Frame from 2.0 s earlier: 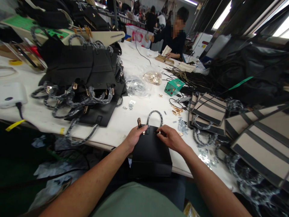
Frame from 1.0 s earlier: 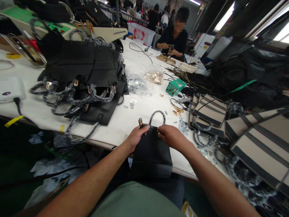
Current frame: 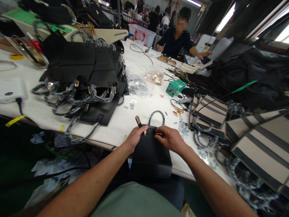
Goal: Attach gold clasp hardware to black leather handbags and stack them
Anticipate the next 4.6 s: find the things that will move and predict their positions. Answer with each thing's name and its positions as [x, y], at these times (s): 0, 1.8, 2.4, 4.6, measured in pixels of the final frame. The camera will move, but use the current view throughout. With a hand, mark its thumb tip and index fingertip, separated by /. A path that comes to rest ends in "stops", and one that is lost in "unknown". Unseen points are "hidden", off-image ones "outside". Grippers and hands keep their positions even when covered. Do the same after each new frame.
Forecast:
black handbag panel with beige lining: [151, 153] [148, 149] [163, 165] hidden
bunch of black handbag panels: [82, 65] [82, 65] [82, 65] [75, 61]
small gold clasp: [158, 134] [157, 139] [173, 143] hidden
left hand: [148, 127]/[151, 129] [147, 135]/[146, 136] [166, 140]/[164, 135] [54, 89]/[47, 87]
right hand: [157, 137]/[157, 134] [155, 138]/[155, 130] [147, 186]/[166, 160] unknown

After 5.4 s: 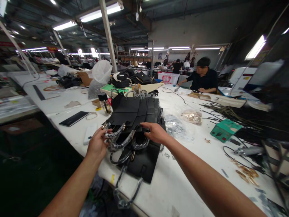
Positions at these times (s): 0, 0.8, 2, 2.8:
left hand: [109, 130]/[108, 126] [106, 127]/[106, 123] outside unknown
right hand: [146, 133]/[140, 123] [134, 130]/[124, 122] unknown

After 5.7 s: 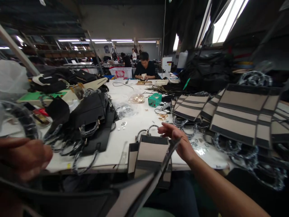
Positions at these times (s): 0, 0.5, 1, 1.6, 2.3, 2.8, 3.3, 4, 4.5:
bunch of black handbag panels: [151, 160] [151, 160] [151, 160] [151, 160] [151, 160] [151, 160] [151, 160] [152, 167] [146, 165]
black handbag panel with beige lining: [122, 196] [144, 167] [141, 160] [145, 152] [160, 154] [172, 166] [149, 166] [148, 156] [145, 156]
right hand: [175, 130]/[164, 125] [167, 176]/[164, 179] [163, 179]/[160, 176] [160, 181]/[158, 175] [197, 156]/[198, 144] unknown

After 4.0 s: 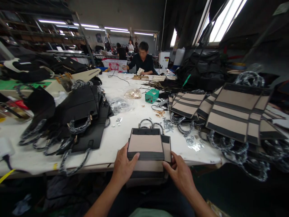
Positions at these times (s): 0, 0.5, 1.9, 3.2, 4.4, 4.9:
bunch of black handbag panels: [151, 166] [146, 164] [173, 199] [143, 176] [137, 144] [135, 145]
left hand: [136, 153]/[129, 143] [133, 154]/[125, 146] outside [132, 172]/[128, 161] [136, 144]/[137, 140] unknown
right hand: [167, 162]/[172, 152] [159, 160]/[161, 148] [204, 197]/[199, 184] [158, 156]/[152, 155] [157, 119]/[157, 116] unknown

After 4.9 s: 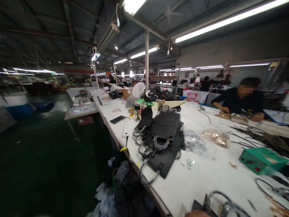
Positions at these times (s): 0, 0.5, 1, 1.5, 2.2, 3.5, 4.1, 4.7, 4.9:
small gold clasp: hidden hidden outside outside outside outside outside outside [213, 215]

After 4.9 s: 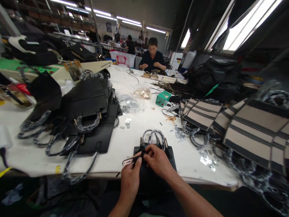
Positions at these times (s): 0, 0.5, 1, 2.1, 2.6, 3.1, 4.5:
bunch of black handbag panels: [154, 172] [160, 168] [158, 168] [157, 171] [155, 170] [168, 174] [160, 173]
small gold clasp: hidden hidden [174, 122] [169, 156] [164, 150] [183, 157] [169, 154]
left hand: [141, 159]/[142, 154] [151, 156]/[147, 152] [149, 149]/[146, 148] [150, 153]/[147, 149] [148, 153]/[145, 150] [155, 156]/[150, 152] [167, 158]/[163, 152]
right hand: [146, 157]/[145, 153] [174, 126]/[173, 123] [175, 124]/[172, 122] [173, 158]/[171, 158] [168, 155]/[166, 153] [188, 161]/[183, 156] [171, 156]/[171, 155]

